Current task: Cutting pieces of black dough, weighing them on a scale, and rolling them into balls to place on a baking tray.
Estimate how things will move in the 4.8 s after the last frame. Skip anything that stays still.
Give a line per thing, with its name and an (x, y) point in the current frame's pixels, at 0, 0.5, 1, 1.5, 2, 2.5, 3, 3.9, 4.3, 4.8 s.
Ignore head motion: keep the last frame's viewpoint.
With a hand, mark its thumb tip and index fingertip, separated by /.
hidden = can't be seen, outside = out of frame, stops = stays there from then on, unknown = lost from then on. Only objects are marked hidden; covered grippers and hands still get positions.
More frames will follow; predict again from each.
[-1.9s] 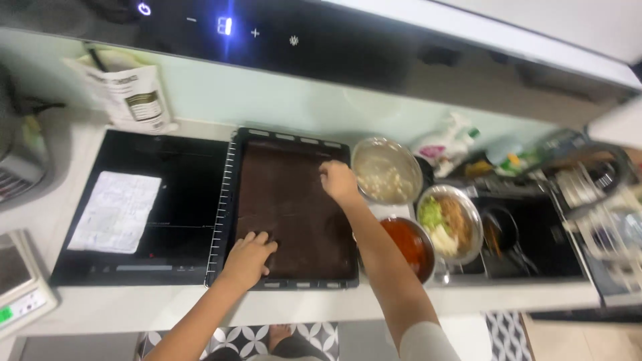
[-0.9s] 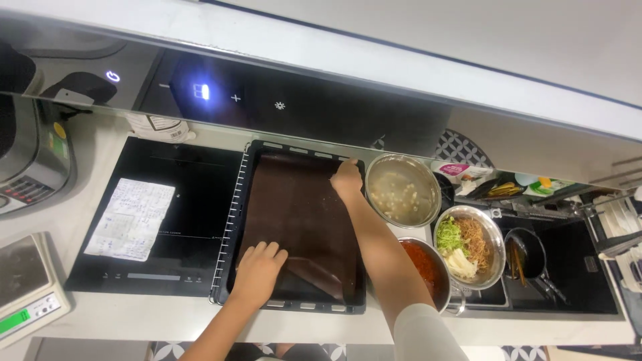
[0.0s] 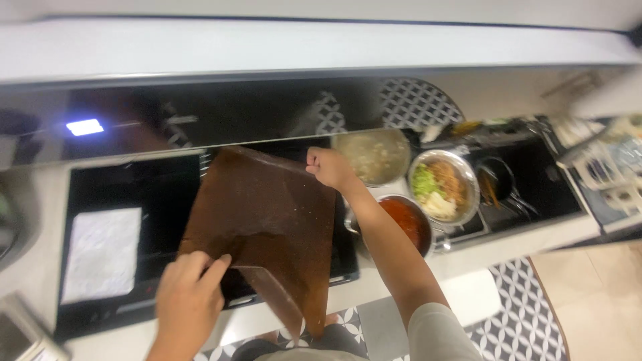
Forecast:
brown baking mat: (266, 221) (492, 191) (580, 177) (526, 213) (301, 212) (286, 214) (282, 216) (199, 228) stops
left hand: (212, 284)/(226, 258) (541, 176)/(569, 168) (617, 132)/(616, 132) (536, 192)/(553, 184) (306, 276)/(300, 275) (255, 241)/(249, 229) (283, 266)/(282, 237) outside outside outside
right hand: (308, 168)/(313, 165) (535, 157)/(535, 152) outside (593, 190)/(559, 183) (280, 137)/(284, 146) (286, 226)/(279, 217) (298, 219)/(301, 202) outside outside outside

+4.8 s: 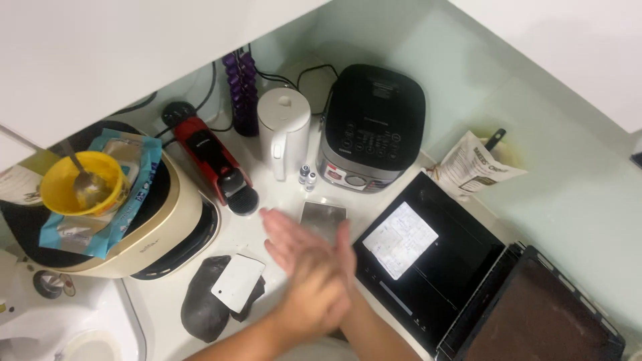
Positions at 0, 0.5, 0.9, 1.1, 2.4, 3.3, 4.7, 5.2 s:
left hand: (344, 293)/(341, 284) (337, 275)/(339, 266) (338, 270)/(335, 256) (347, 280)/(345, 264) (351, 267)/(349, 253) (365, 270)/(366, 259) (344, 266)/(339, 259) (359, 282)/(355, 269)
right hand: (353, 215)/(274, 212) (349, 215)/(271, 217) (343, 217)/(267, 220) (364, 210)/(283, 210) (382, 211)/(302, 211) (391, 214)/(310, 207) (352, 211)/(276, 215) (367, 207)/(287, 210)

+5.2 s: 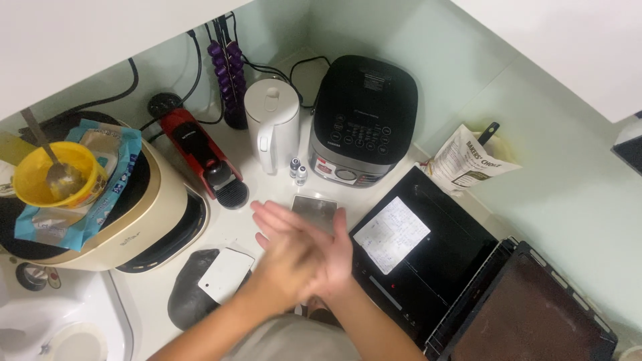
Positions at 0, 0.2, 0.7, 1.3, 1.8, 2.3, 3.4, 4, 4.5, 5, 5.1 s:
black dough ball: hidden hidden (311, 247) (292, 250) (300, 265) hidden hidden hidden hidden (316, 266) (299, 247)
left hand: (338, 280)/(334, 266) (338, 278)/(334, 264) (329, 259)/(326, 245) (311, 260)/(306, 244) (318, 279)/(315, 262) (324, 277)/(323, 264) (324, 280)/(330, 263) (326, 275)/(322, 260) (318, 274)/(317, 254) (335, 280)/(335, 260) (335, 283)/(335, 264)
right hand: (349, 202)/(266, 205) (344, 201)/(262, 202) (352, 208)/(272, 208) (340, 202)/(256, 208) (325, 193)/(241, 202) (315, 206)/(248, 208) (332, 204)/(252, 211) (336, 206)/(254, 211) (339, 205)/(257, 209) (345, 199)/(261, 203) (342, 207)/(257, 209)

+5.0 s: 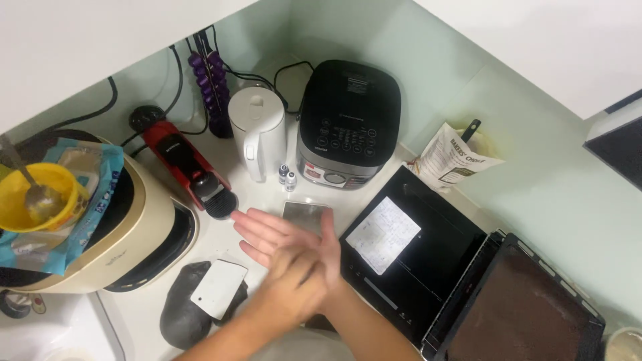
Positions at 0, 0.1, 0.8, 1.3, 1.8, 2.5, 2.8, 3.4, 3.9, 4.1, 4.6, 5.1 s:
black dough ball: (308, 272) (290, 255) hidden hidden (314, 268) (300, 263) (295, 262) (311, 264) (411, 342) (473, 348) (494, 309) (509, 282)
left hand: (329, 285)/(327, 265) (329, 288)/(328, 269) (310, 266)/(310, 250) (313, 273)/(311, 261) (327, 274)/(324, 262) (310, 276)/(309, 261) (320, 266)/(317, 255) (316, 283)/(304, 231) outside/(447, 342) (473, 360)/(481, 350) (518, 292)/(530, 285) (520, 286)/(512, 285)
right hand: (333, 204)/(250, 212) (331, 211)/(246, 219) (321, 205)/(242, 214) (335, 204)/(251, 212) (340, 196)/(253, 203) (334, 208)/(248, 219) (337, 208)/(251, 215) (357, 216)/(277, 211) (450, 317)/(396, 303) outside/(471, 336) outside outside/(517, 357)

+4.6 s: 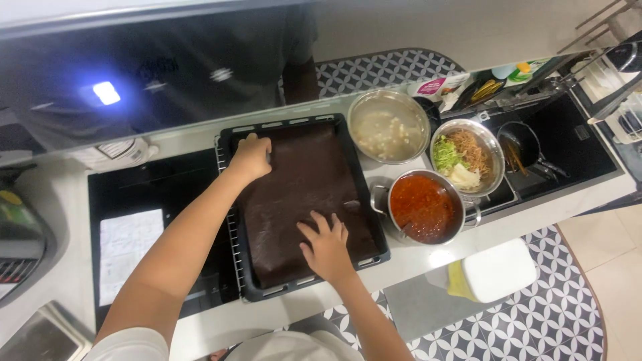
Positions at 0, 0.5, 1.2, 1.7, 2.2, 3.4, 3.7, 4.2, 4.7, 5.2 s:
black dough ball: (238, 215) (256, 168) stops
left hand: (268, 168)/(269, 153) (202, 194)/(201, 198) outside outside outside outside outside outside outside outside
right hand: (302, 245)/(299, 225) (278, 246)/(278, 231) outside outside outside outside outside outside outside outside

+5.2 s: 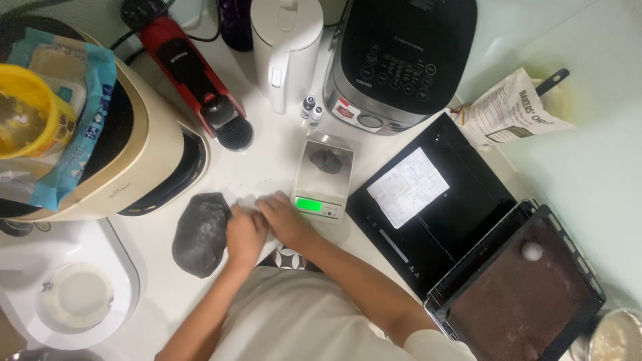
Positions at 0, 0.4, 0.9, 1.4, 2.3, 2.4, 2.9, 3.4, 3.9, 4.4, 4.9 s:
white plastic dough scraper: (239, 235) (223, 220) (226, 225) stops
black dough piece: (326, 161) (326, 161) (326, 161) (326, 161) (353, 193) (359, 201) (372, 213) (365, 218) (357, 223) (359, 247) hidden
left hand: (258, 211)/(246, 210) (219, 214)/(206, 211) (226, 221)/(216, 227) (313, 184)/(312, 161) (358, 178)/(354, 170) (356, 179)/(357, 173) (384, 227)/(389, 207) (392, 253)/(389, 237) (391, 283)/(397, 273) (362, 258)/(367, 249) (364, 250)/(368, 244)
right hand: (267, 226)/(257, 209) (266, 225)/(263, 213) (287, 195)/(284, 190) (351, 166)/(354, 157) (423, 169)/(388, 145) (419, 169)/(360, 165) (422, 170)/(350, 142) (416, 187)/(315, 167) (404, 183)/(315, 168) (415, 168)/(320, 154) (373, 178)/(289, 169)

